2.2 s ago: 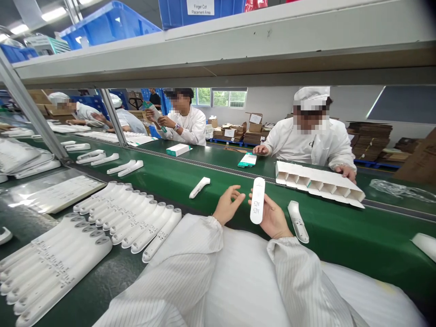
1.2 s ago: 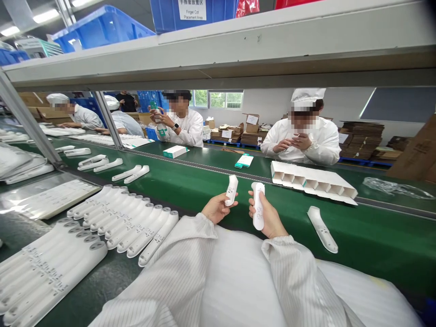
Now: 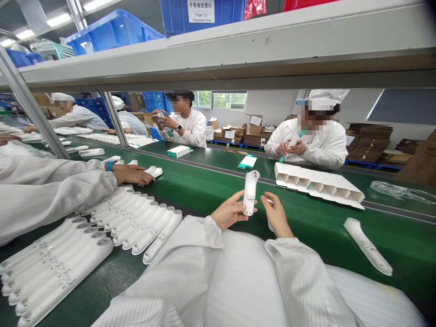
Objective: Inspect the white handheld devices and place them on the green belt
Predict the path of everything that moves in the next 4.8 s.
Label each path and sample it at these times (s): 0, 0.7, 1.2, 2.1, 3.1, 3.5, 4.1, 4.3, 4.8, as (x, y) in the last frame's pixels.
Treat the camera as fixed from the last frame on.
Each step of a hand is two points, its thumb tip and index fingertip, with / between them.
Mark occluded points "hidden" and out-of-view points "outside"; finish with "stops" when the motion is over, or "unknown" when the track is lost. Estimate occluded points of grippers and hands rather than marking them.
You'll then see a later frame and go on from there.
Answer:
white handheld thermometer: (250, 193) (258, 201) (257, 202) (260, 210) (318, 235) stops
left hand: (249, 207)/(250, 191) (239, 192)/(244, 199) (240, 194)/(245, 201) (246, 204)/(247, 205) (246, 213)/(248, 212) (243, 215)/(247, 212) stops
right hand: (261, 198)/(263, 194) (263, 196)/(255, 190) (262, 196)/(254, 192) (260, 210)/(261, 198) (244, 219)/(240, 220) (243, 218)/(240, 220) (243, 218)/(240, 219) (244, 218)/(239, 216) (244, 218)/(240, 212)

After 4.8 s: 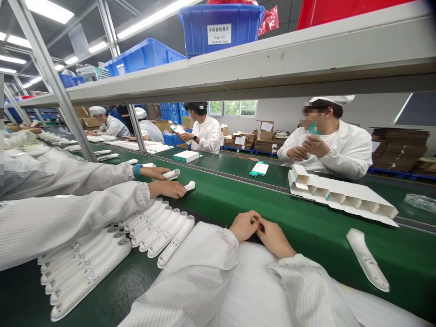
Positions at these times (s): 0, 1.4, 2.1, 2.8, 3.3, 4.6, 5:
white handheld thermometer: hidden (173, 188) (173, 188) (173, 188) (173, 188) (287, 206) (286, 207)
left hand: (256, 224)/(262, 221) (260, 230)/(262, 225) (262, 237)/(267, 232) (262, 235)/(267, 231) (225, 199)/(220, 187) (272, 218)/(278, 209) (275, 225)/(276, 205)
right hand: (258, 227)/(253, 221) (261, 230)/(259, 235) (266, 233)/(271, 241) (274, 215)/(270, 215) (271, 215)/(269, 219) (280, 210)/(272, 206) (284, 205)/(277, 203)

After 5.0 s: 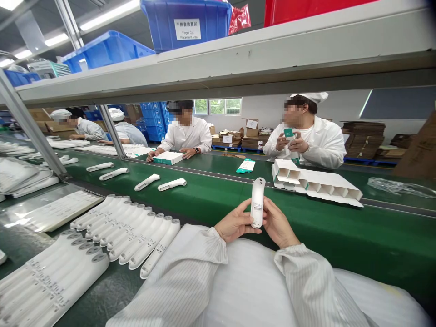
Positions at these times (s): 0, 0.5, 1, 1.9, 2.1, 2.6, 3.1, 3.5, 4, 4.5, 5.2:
white handheld thermometer: (258, 203) (262, 208) (263, 208) (268, 214) stops
white handheld thermometer: (172, 183) (172, 183) (172, 183) (172, 183) (172, 183) (209, 194) (251, 195) (258, 199) (263, 203) (268, 208) (270, 213)
white handheld thermometer: (146, 182) (146, 182) (146, 182) (146, 182) (146, 182) (146, 182) (146, 182) (146, 182) (146, 182) (209, 195) (247, 197)
left hand: (257, 220)/(258, 200) (254, 210)/(248, 196) (248, 212)/(249, 210) (238, 213)/(241, 206) (209, 198)/(206, 188) (210, 200)/(211, 200) (249, 208)/(253, 203) (254, 216)/(260, 203) (261, 219)/(254, 197) (208, 202)/(207, 199) (247, 208)/(251, 199)
right hand: (265, 199)/(259, 198) (266, 199)/(257, 198) (268, 200)/(257, 198) (254, 214)/(251, 211) (251, 216)/(248, 216) (251, 216)/(248, 217) (261, 199)/(255, 197) (261, 205)/(256, 199) (267, 198)/(263, 198) (271, 199)/(262, 194) (264, 211)/(271, 202)

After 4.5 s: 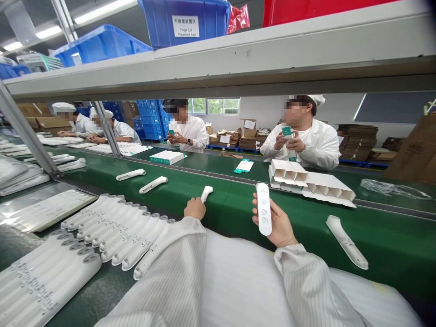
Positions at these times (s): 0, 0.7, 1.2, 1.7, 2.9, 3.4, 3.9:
white handheld thermometer: (264, 208) (266, 213) (286, 222) (320, 236) stops
white handheld thermometer: (205, 194) (243, 198) (248, 201) (255, 208) (258, 218) (375, 245) (375, 245)
white handheld thermometer: (153, 184) (153, 184) (153, 184) (153, 184) (153, 184) (205, 197) (236, 199)
left hand: (205, 202)/(204, 198) (243, 208)/(247, 199) (251, 219)/(251, 198) (243, 202)/(243, 199) (232, 205)/(235, 202) (208, 201)/(210, 202) (240, 207)/(244, 202)
right hand: (267, 199)/(258, 194) (260, 211)/(268, 202) (261, 202)/(261, 199) (263, 200)/(256, 197) (258, 217)/(261, 210) (252, 214)/(249, 208) (253, 209)/(250, 205)

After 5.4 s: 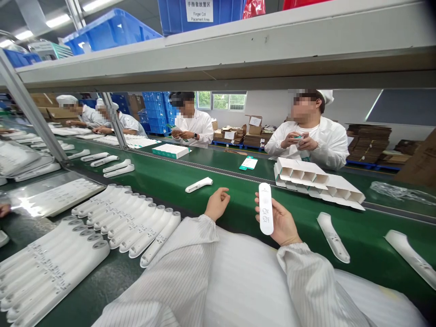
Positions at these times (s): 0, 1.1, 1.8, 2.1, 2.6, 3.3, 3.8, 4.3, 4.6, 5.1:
white handheld thermometer: (266, 208) (257, 217) (273, 214) (273, 216) (349, 251) stops
white handheld thermometer: (199, 184) (221, 195) (251, 195) (255, 196) (257, 198) (259, 202) (263, 207) (264, 209) (266, 209) (276, 216)
left hand: (228, 197)/(229, 191) (215, 196)/(221, 200) (251, 209)/(254, 198) (254, 212)/(257, 199) (257, 215)/(260, 197) (256, 221)/(260, 200) (255, 207)/(255, 202) (250, 210)/(250, 209) (251, 215)/(253, 214) (249, 218)/(254, 217)
right hand: (270, 198)/(257, 194) (259, 209)/(258, 205) (268, 208)/(278, 202) (271, 216)/(275, 209) (268, 200)/(265, 198) (264, 205)/(260, 196) (267, 198)/(256, 200) (268, 200)/(258, 198) (260, 205)/(263, 198) (271, 213)/(277, 205)

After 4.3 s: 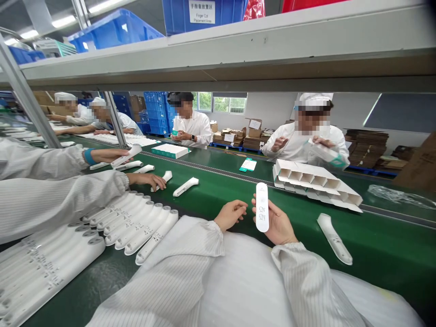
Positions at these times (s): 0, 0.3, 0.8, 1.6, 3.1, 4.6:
white handheld thermometer: (262, 207) (264, 208) (274, 216) (295, 226) stops
white handheld thermometer: (185, 186) (185, 186) (185, 186) (206, 195) (271, 204) (266, 210)
white handheld thermometer: (143, 170) (143, 170) (143, 170) (143, 170) (143, 170) (231, 189)
left hand: (248, 209)/(248, 208) (248, 214)/(251, 213) (247, 218)/(252, 217) (211, 198)/(211, 200) (259, 214)/(253, 190) (225, 194)/(232, 194)
right hand: (266, 199)/(255, 197) (258, 204)/(261, 198) (269, 214)/(275, 206) (253, 214)/(250, 215) (271, 195)/(262, 191) (265, 198)/(257, 198)

